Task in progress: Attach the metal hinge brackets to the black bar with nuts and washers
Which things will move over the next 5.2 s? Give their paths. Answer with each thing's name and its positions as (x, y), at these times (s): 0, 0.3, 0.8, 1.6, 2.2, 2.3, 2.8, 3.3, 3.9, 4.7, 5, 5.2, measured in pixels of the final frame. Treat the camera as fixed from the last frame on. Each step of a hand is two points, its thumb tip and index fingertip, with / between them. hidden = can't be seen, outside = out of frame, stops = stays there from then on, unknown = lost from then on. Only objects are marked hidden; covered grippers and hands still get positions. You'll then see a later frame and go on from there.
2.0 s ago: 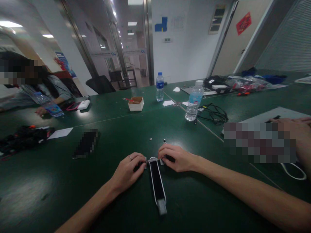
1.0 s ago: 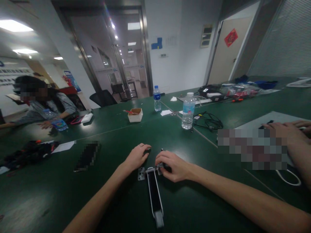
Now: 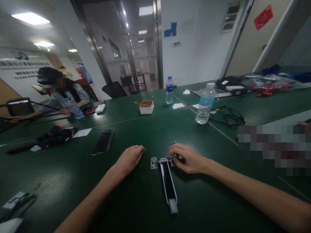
small silver washer: (156, 152) (154, 158) (157, 160) (157, 161) (158, 161) (159, 161) hidden hidden hidden hidden hidden hidden
small metal nut: hidden hidden hidden hidden hidden hidden (173, 144) (173, 146) (172, 159) stops
left hand: (143, 154)/(145, 154) (153, 159)/(154, 159) (156, 162)/(156, 162) (155, 164)/(157, 162) (156, 164)/(159, 162) (156, 164)/(159, 162) (154, 165)/(157, 158) (154, 164)/(156, 163) stops
right hand: (175, 160)/(170, 158) (175, 161)/(170, 160) (175, 161)/(171, 161) (174, 162)/(171, 161) (174, 162)/(171, 161) (174, 162)/(171, 161) (177, 145)/(172, 141) (176, 147)/(172, 147) (174, 162)/(173, 160) stops

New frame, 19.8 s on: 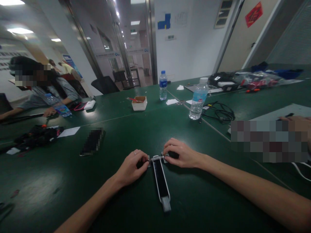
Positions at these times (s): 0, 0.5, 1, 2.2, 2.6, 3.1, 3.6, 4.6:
dark metal cap nut: hidden hidden hidden hidden (167, 142) (158, 161) (157, 168) (148, 161)
left hand: (147, 163)/(148, 163) (147, 163)/(148, 162) (147, 163)/(148, 162) (147, 163)/(148, 162) (146, 163)/(148, 161) (155, 163)/(156, 162) (157, 169)/(160, 168) (147, 164)/(148, 163)
right hand: (166, 159)/(165, 156) (167, 154)/(165, 155) (167, 159)/(166, 156) (168, 154)/(164, 150) (170, 144)/(167, 144) (162, 164)/(160, 162) (159, 170)/(159, 167) (167, 158)/(167, 158)

